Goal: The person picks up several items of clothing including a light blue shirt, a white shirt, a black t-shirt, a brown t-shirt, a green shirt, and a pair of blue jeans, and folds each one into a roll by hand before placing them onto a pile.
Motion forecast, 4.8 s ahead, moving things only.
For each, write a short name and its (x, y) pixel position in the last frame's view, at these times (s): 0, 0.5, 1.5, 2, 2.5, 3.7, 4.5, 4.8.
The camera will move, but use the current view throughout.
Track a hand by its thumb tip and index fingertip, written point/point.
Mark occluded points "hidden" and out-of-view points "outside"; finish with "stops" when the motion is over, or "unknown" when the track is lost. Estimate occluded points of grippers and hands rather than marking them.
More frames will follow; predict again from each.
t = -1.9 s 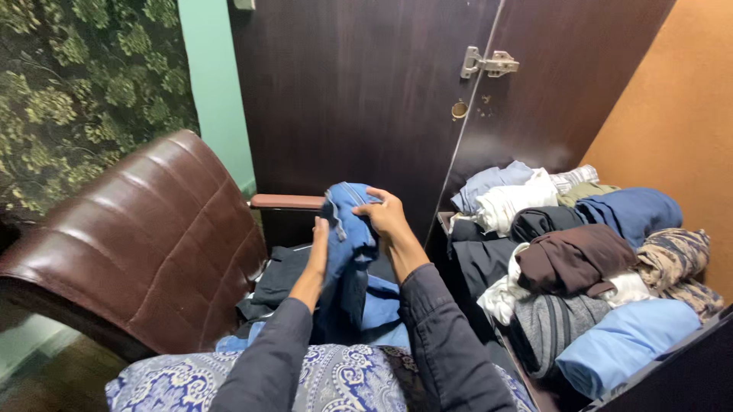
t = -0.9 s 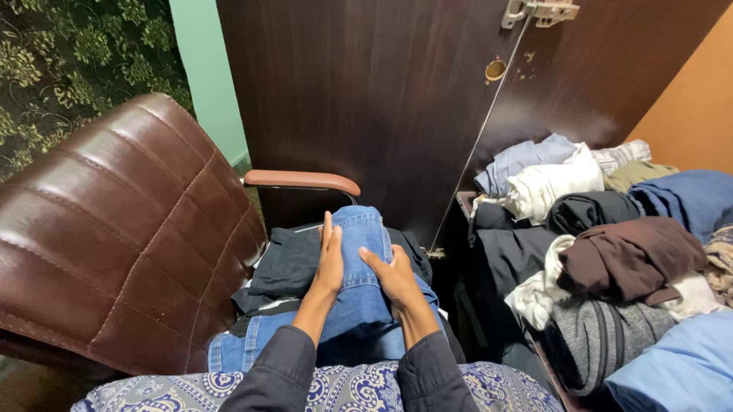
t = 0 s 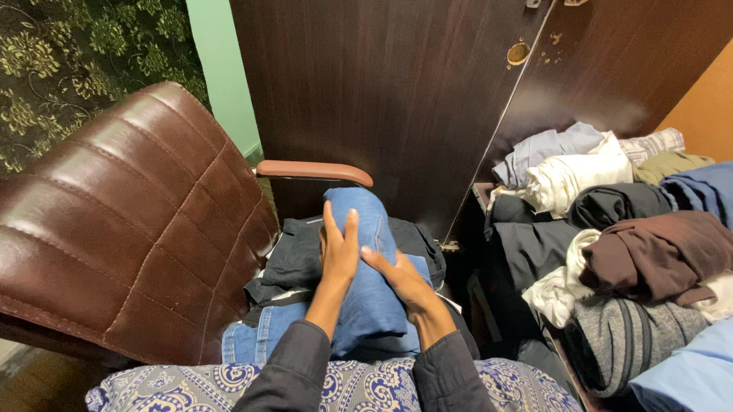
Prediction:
blue jeans: (366, 269) (372, 251) (390, 254) (379, 273) (382, 266) (361, 281) (365, 258) (386, 246)
left hand: (352, 217)/(325, 207) (329, 207)/(342, 207) (337, 204)/(348, 192) (340, 202)/(324, 234) (337, 203)/(346, 196) (362, 191)/(354, 183) (327, 199)/(358, 200) (356, 179)/(385, 185)
right hand: (370, 256)/(367, 248) (376, 244)/(369, 245) (401, 243)/(392, 237) (437, 232)/(398, 243) (398, 251)/(403, 231) (367, 262)/(397, 226) (414, 233)/(401, 232) (433, 231)/(442, 228)

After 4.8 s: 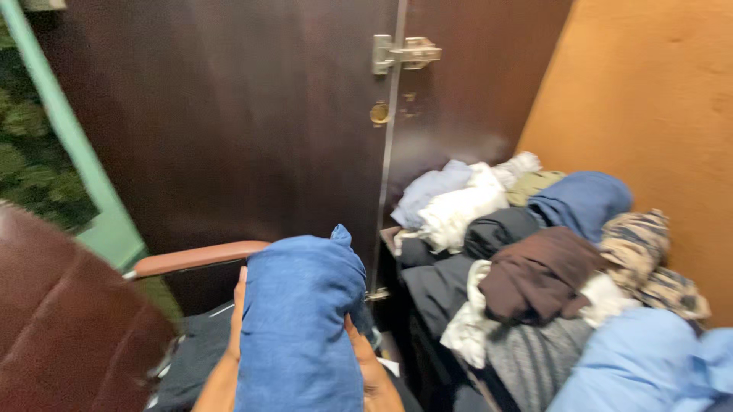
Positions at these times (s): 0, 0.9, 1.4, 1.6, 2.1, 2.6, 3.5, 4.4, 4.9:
blue jeans: (300, 326) (684, 279) (705, 270) (645, 273) stops
black t-shirt with white trim: hidden hidden hidden hidden (265, 404) (257, 403) (195, 399) outside hidden
left hand: (235, 272)/(277, 266) (612, 252)/(610, 222) (601, 259)/(589, 242) (452, 260)/(455, 251) outside/(223, 396) (192, 398)/(196, 393) outside/(18, 264) outside outside
right hand: (331, 310)/(347, 299) (699, 274)/outside (608, 259)/(649, 259) (448, 220)/(456, 207) (283, 399)/(286, 370) (315, 362)/(312, 363) (372, 229)/(356, 208) (299, 172)/(298, 123) (293, 103)/(266, 84)

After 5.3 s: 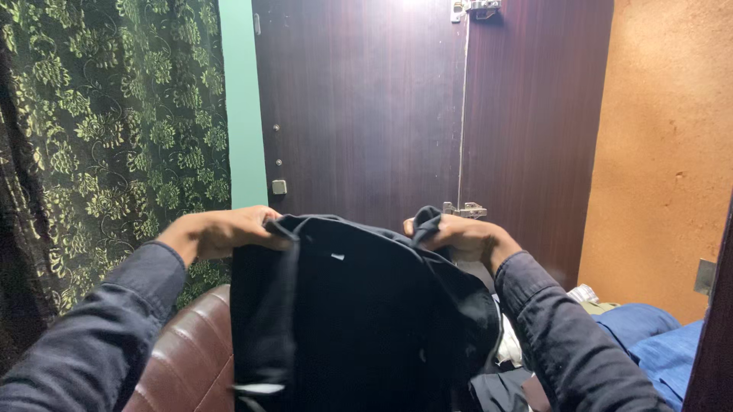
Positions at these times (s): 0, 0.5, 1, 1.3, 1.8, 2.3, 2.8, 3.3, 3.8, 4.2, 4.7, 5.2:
black t-shirt with white trim: (355, 315) (351, 318) (380, 322) (406, 315) (397, 356) (362, 395) (355, 396) (348, 372) (361, 368) (354, 365) (359, 367) (352, 365)
left hand: (290, 242)/(300, 241) (361, 204)/(344, 204) (371, 220)/(366, 197) (379, 196)/(392, 214) (380, 295)/(373, 290) (337, 335)/(338, 352) (335, 355)/(334, 355) (324, 352)/(344, 354) (343, 343)/(345, 343) (328, 355)/(347, 353) (339, 344)/(346, 340) (325, 348)/(343, 351)
right hand: (422, 246)/(412, 232) (367, 207)/(382, 201) (392, 200)/(403, 207) (399, 184)/(402, 192) (383, 291)/(387, 295) (345, 339)/(359, 345) (358, 368)/(371, 368) (359, 357)/(364, 359) (357, 356)/(371, 359) (363, 350)/(359, 368) (355, 359)/(368, 360) (372, 347)/(356, 355)

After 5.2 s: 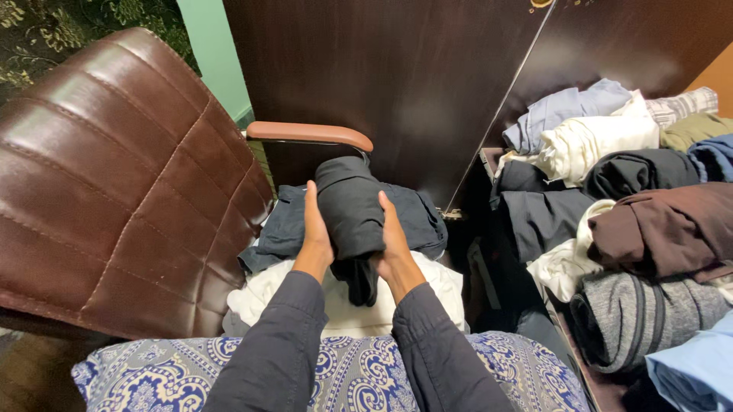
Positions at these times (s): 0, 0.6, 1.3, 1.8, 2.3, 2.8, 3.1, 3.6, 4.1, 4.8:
black t-shirt with white trim: (349, 217) (351, 221) (352, 212) (353, 215) (569, 108) (638, 117) (654, 97) (652, 106) stops
white shirt: (347, 307) (347, 307) (347, 307) (347, 307) (347, 307) (347, 307) (347, 307) (347, 307) (350, 271) (354, 275)
left hand: (308, 184)/(337, 186) (328, 179)/(330, 166) (326, 176)/(353, 185) (335, 172)/(336, 171) (576, 76)/(580, 56) (592, 94)/(618, 60) (477, 102)/(486, 99) (331, 254)/(325, 249) (307, 279)/(309, 267) (307, 285)/(306, 277)
right hand: (383, 194)/(357, 199) (356, 205)/(371, 200) (389, 189)/(395, 194) (391, 198)/(378, 193) (604, 86)/(638, 92) (653, 82)/(682, 113) (625, 77)/(693, 78) (376, 211)/(377, 210) (396, 280)/(396, 275) (397, 278)/(396, 272)

